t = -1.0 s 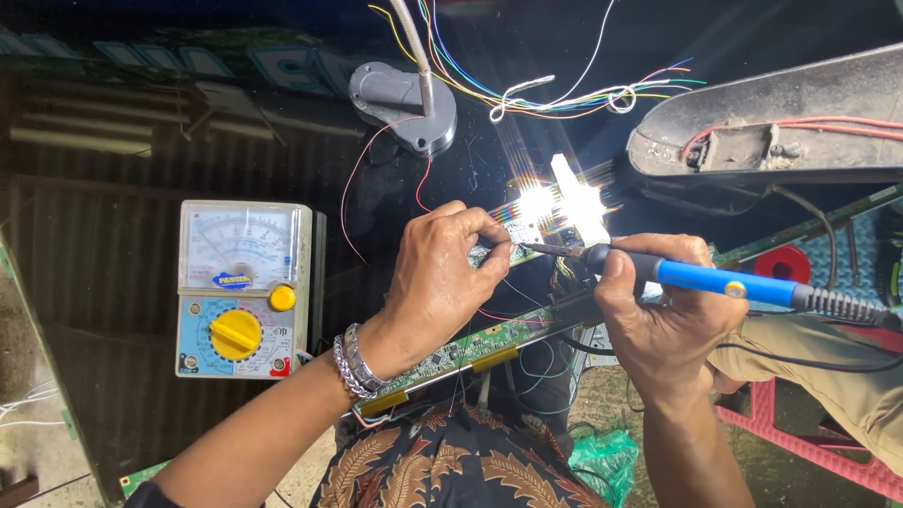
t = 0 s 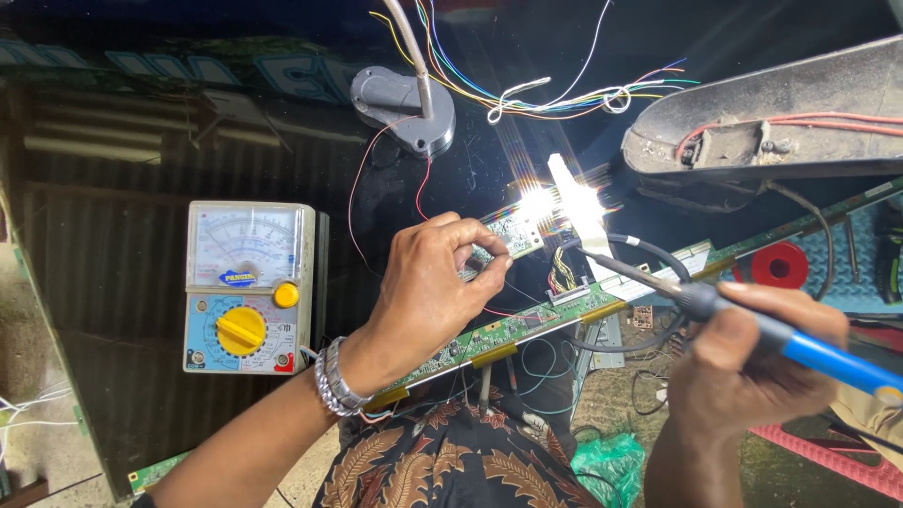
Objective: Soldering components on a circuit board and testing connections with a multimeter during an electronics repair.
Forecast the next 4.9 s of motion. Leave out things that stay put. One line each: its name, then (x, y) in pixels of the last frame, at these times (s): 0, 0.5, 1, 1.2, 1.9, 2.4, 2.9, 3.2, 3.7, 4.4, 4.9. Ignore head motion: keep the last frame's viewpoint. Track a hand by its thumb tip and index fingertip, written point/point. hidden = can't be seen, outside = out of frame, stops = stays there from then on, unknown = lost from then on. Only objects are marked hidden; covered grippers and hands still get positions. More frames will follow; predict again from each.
blue soldering iron: (779, 339) (803, 401) (655, 325) (630, 323) (722, 316) (720, 300) (707, 283) (699, 273) (688, 264) (682, 259) (681, 260)
left hand: (505, 261)/(501, 260) (517, 282)/(513, 257) (530, 302)/(550, 281) (535, 308)/(550, 288) (518, 246)/(521, 233) stops
right hand: (725, 304)/(737, 298) (777, 376)/(770, 351) (606, 301)/(614, 290) (561, 301)/(579, 287) (672, 287)/(722, 253) (658, 273)/(661, 257) (646, 251)/(646, 256) (634, 240)/(632, 252) (626, 232)/(624, 255) (620, 228)/(622, 247) (617, 228)/(621, 250)

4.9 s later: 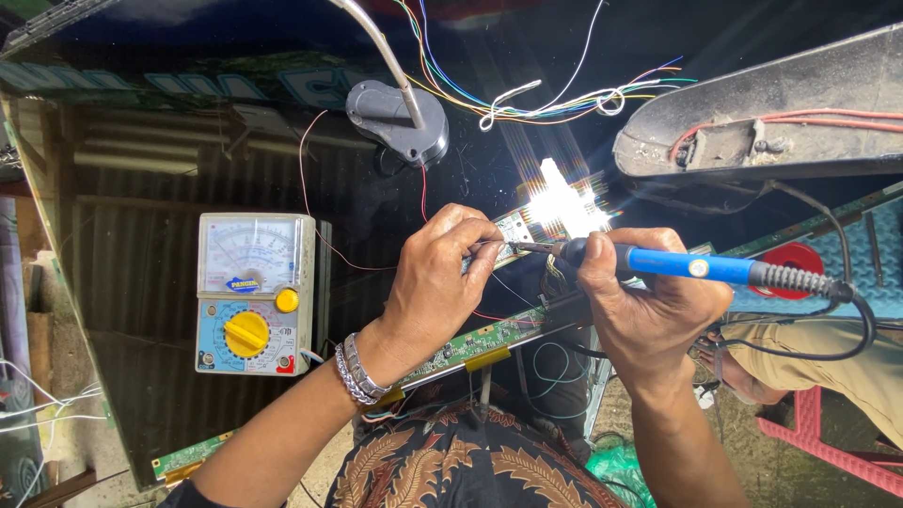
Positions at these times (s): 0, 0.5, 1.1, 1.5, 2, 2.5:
blue soldering iron: (663, 262) (663, 262) (657, 265) (649, 277) (698, 293) (796, 374)
left hand: (499, 246)/(502, 237) (500, 245)/(501, 238) (499, 244)/(500, 237) (501, 245)/(502, 236) (502, 247)/(503, 236) (481, 254)/(484, 223)
right hand: (598, 232)/(604, 253) (598, 231)/(603, 255) (590, 236)/(598, 255) (578, 246)/(602, 241) (632, 255)/(632, 267) (800, 358)/(780, 338)

